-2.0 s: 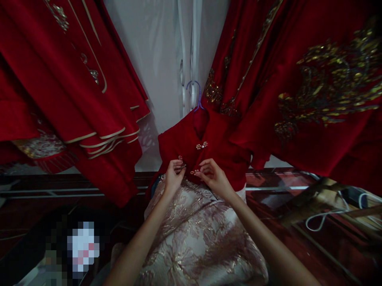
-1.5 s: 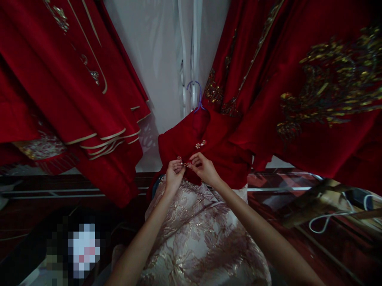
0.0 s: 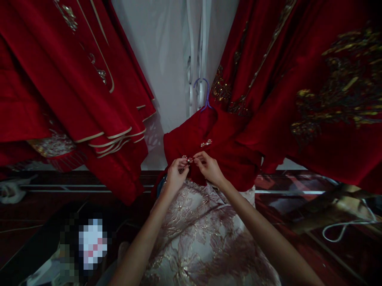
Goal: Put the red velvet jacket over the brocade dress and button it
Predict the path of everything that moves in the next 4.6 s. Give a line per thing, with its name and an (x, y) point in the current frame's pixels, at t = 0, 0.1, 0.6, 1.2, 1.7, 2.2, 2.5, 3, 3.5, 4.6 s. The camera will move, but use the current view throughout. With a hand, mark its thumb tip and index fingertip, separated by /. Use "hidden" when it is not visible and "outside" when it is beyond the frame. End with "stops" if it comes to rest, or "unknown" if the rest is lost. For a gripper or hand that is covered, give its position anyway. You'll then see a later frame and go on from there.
left hand: (187, 167)/(187, 161) (186, 171)/(186, 166) (194, 181)/(189, 182) (194, 179)/(187, 177) (192, 180)/(190, 176) (193, 179)/(192, 172) (191, 179)/(190, 175) (192, 179)/(192, 174) (193, 177)/(193, 174) (194, 180)/(193, 175)
right hand: (197, 160)/(194, 159) (205, 164)/(201, 163) (213, 179)/(215, 176) (217, 185)/(222, 182) (196, 176)/(196, 174) (200, 180)/(197, 179) (196, 180)/(194, 179) (198, 179)/(194, 175) (200, 177)/(198, 170) (199, 179)/(197, 174)

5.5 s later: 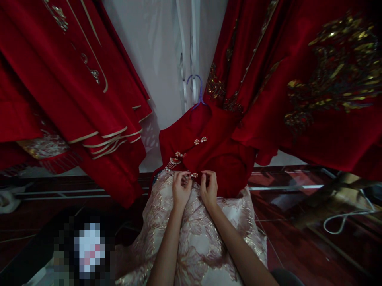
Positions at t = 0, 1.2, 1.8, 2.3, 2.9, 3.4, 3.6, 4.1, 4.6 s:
red velvet jacket: (205, 147) (205, 147) (206, 147) (209, 147) (219, 144) (216, 148) (214, 150) (210, 125) (210, 123)
left hand: (189, 178)/(190, 174) (193, 176)/(192, 174) (182, 155)/(185, 154) (191, 151)/(192, 160) (204, 139)/(204, 138) (199, 139)/(201, 140) (202, 141)/(200, 143) (177, 139)/(170, 143) (171, 141)/(168, 139)
right hand: (205, 175)/(202, 173) (199, 178)/(199, 174) (201, 182)/(201, 178) (202, 186)/(200, 184) (211, 171)/(212, 170) (195, 116)/(191, 117) (195, 122)/(196, 119) (228, 131)/(233, 127) (242, 117)/(247, 112)

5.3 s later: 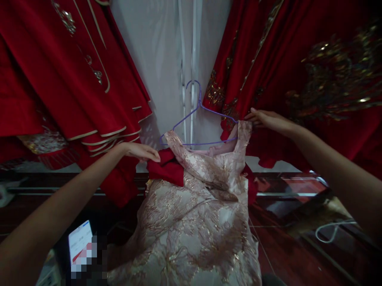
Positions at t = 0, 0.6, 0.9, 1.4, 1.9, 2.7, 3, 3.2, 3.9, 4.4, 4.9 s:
champagne brocade dress: (197, 218) (196, 216) (197, 217) (197, 228) (197, 224) (197, 226) (197, 225) (196, 226) (195, 220) stops
left hand: (159, 161)/(160, 163) (169, 134)/(170, 134) (159, 143)/(157, 146) (190, 152)/(189, 156) (199, 157)/(199, 160) (202, 153)/(204, 157) (214, 155)/(214, 160) (192, 141)/(195, 144) (153, 142)/(155, 144) (152, 144)/(154, 145) (154, 140)/(155, 142)
right hand: (251, 111)/(245, 120) (244, 122)/(242, 121) (262, 128)/(260, 128) (257, 143)/(253, 141) (272, 131)/(271, 130) (261, 122)/(259, 121) (239, 117)/(236, 116) (235, 120)/(234, 122) (236, 118)/(239, 119) stops

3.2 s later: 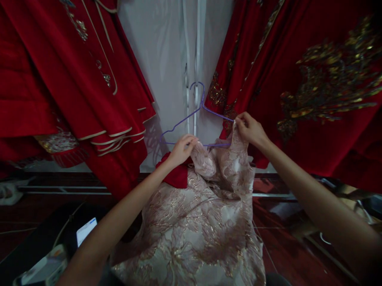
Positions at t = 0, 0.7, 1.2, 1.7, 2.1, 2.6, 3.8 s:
red velvet jacket: (175, 175) (175, 175) (175, 175) (175, 175) (175, 175) (172, 170) (179, 138)
champagne brocade dress: (201, 220) (200, 215) (200, 215) (201, 214) (201, 213) (203, 210) (198, 216)
left hand: (196, 140)/(198, 144) (158, 142)/(159, 144) (156, 143)/(158, 144) (158, 140)/(159, 142) (175, 127)/(176, 130) (172, 161)/(169, 162) (188, 110)/(189, 115)
right hand: (237, 120)/(236, 122) (239, 118)/(241, 119) (239, 119)/(241, 119) (239, 118)/(241, 119) (237, 120)/(240, 120) (237, 120)/(239, 121) (204, 134)/(206, 134)

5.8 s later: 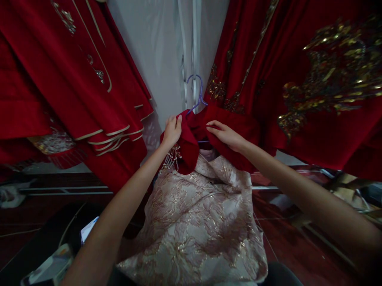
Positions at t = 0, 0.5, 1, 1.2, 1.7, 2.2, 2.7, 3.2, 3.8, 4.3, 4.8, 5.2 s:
red velvet jacket: (208, 135) (207, 137) (207, 138) (207, 138) (207, 138) (207, 137) (208, 138) (208, 138) (208, 141) (208, 140) (208, 144) (208, 144)
left hand: (181, 116)/(181, 123) (205, 142)/(203, 141) (201, 149)/(197, 145) (203, 151)/(199, 147) (204, 148)/(202, 145) (205, 148)/(204, 145) (204, 147)/(205, 147) (210, 151)/(209, 158) (225, 172)/(223, 166) (185, 134)/(186, 142) (197, 157)/(197, 156) (183, 159)/(178, 154)
right hand: (207, 129)/(205, 129) (209, 137)/(208, 135) (210, 150)/(208, 143) (210, 149)/(207, 145) (208, 142)/(206, 139) (208, 145)/(207, 139) (208, 146)/(206, 140) (214, 153)/(211, 143) (213, 142)/(210, 137) (218, 131)/(217, 128) (199, 163)/(201, 154) (199, 163)/(205, 157)

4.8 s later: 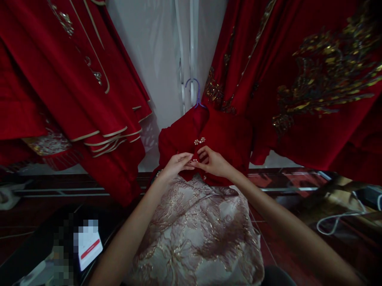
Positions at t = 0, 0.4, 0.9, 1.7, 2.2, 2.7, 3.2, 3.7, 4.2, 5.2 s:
left hand: (193, 158)/(194, 158) (180, 161)/(175, 155) (179, 156)/(178, 155) (182, 159)/(181, 157) (181, 160)/(180, 158) (181, 177)/(181, 170) (177, 174)/(180, 167) (177, 172)/(177, 169) (178, 173)/(177, 169) (180, 175)/(178, 172)
right hand: (195, 164)/(198, 156) (196, 165)/(202, 158) (185, 159)/(188, 155) (184, 158)/(186, 155) (185, 156)/(185, 155) (202, 173)/(201, 169) (198, 179)/(199, 178) (186, 169)/(186, 167) (180, 168)/(180, 167) (197, 180)/(193, 174)

